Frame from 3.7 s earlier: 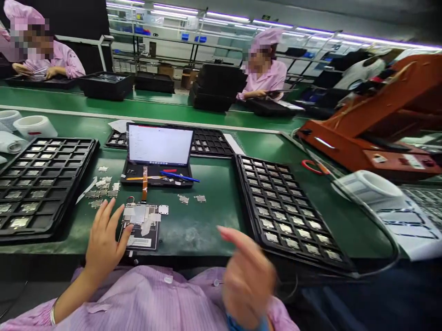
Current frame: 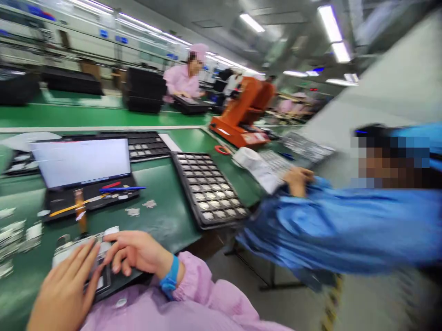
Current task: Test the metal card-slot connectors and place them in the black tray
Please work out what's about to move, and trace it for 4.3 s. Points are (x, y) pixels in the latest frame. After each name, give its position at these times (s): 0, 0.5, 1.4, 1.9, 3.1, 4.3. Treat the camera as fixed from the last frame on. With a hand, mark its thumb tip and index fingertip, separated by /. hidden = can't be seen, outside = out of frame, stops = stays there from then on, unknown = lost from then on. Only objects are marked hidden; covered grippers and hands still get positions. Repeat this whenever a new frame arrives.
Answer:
silver metal card-slot connector: (111, 233) (111, 233) (107, 240) (130, 239) (115, 221) (119, 213)
small black memory card: hidden hidden hidden hidden (136, 228) (146, 221)
left hand: (100, 271)/(102, 246) (99, 262)/(103, 240) (104, 246)/(104, 235) (122, 235)/(126, 238) (118, 220)/(120, 222) (37, 247)/(34, 238)
right hand: (117, 240)/(102, 242) (118, 234)/(104, 237) (115, 241)/(109, 231) (137, 230)/(139, 239) (138, 225)/(143, 230) (147, 220)/(146, 219)

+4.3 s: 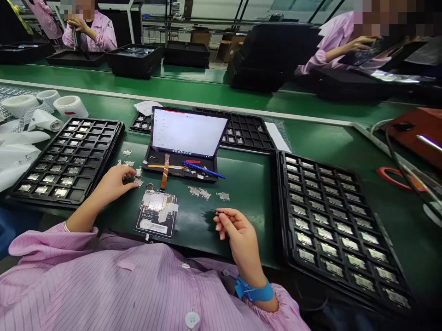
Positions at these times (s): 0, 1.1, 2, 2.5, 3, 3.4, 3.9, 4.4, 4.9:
silver metal card-slot connector: hidden hidden (188, 218) (189, 226) (188, 231) (186, 229) (186, 229) (184, 227) (182, 200)
small black memory card: (217, 212) (215, 212) (205, 230) (200, 229) (195, 231) (194, 232) (193, 233) hidden hidden
left hand: (137, 184)/(137, 177) (139, 193)/(135, 188) (191, 223)/(195, 222) (191, 222)/(194, 213) (191, 226)/(194, 224) (188, 222)/(191, 220) (187, 223)/(191, 222) (184, 223)/(188, 221) (167, 206)/(172, 198)
right hand: (219, 213)/(217, 211) (220, 213)/(218, 214) (207, 227)/(211, 236) (202, 227)/(206, 236) (201, 228)/(203, 237) (197, 229)/(200, 238) (195, 231)/(199, 240) (185, 227)/(188, 234) (186, 199)/(188, 197)

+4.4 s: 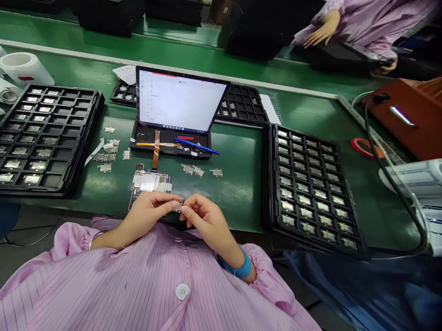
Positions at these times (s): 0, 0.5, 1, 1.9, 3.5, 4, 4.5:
silver metal card-slot connector: (180, 206) (176, 179) (175, 179) (175, 178) hidden hidden hidden
left hand: (181, 202)/(184, 200) (160, 186)/(165, 178) (160, 187)/(166, 179) (161, 187)/(164, 178) (176, 184)/(180, 175) unknown
right hand: (181, 206)/(185, 213) (180, 178)/(182, 175) (179, 177)/(180, 175) (179, 178)/(180, 175) (182, 182)/(179, 176) (173, 187)/(177, 177) (174, 185)/(176, 179)

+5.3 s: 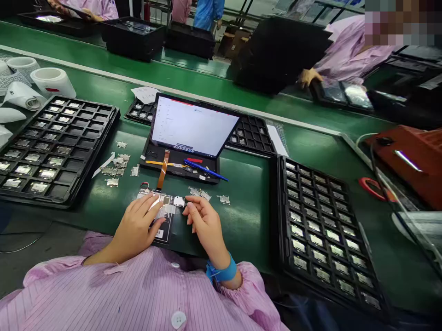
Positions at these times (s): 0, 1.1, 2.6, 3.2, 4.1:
silver metal card-slot connector: (179, 201) (178, 201) (178, 212) (186, 219) hidden
left hand: (161, 217)/(163, 203) (160, 216)/(164, 203) (173, 216)/(175, 202) (188, 215)/(190, 220) (142, 175)/(145, 167)
right hand: (188, 203)/(185, 199) (187, 204)/(184, 201) (182, 219)/(177, 207) (192, 220)/(190, 226) (199, 212)/(196, 218)

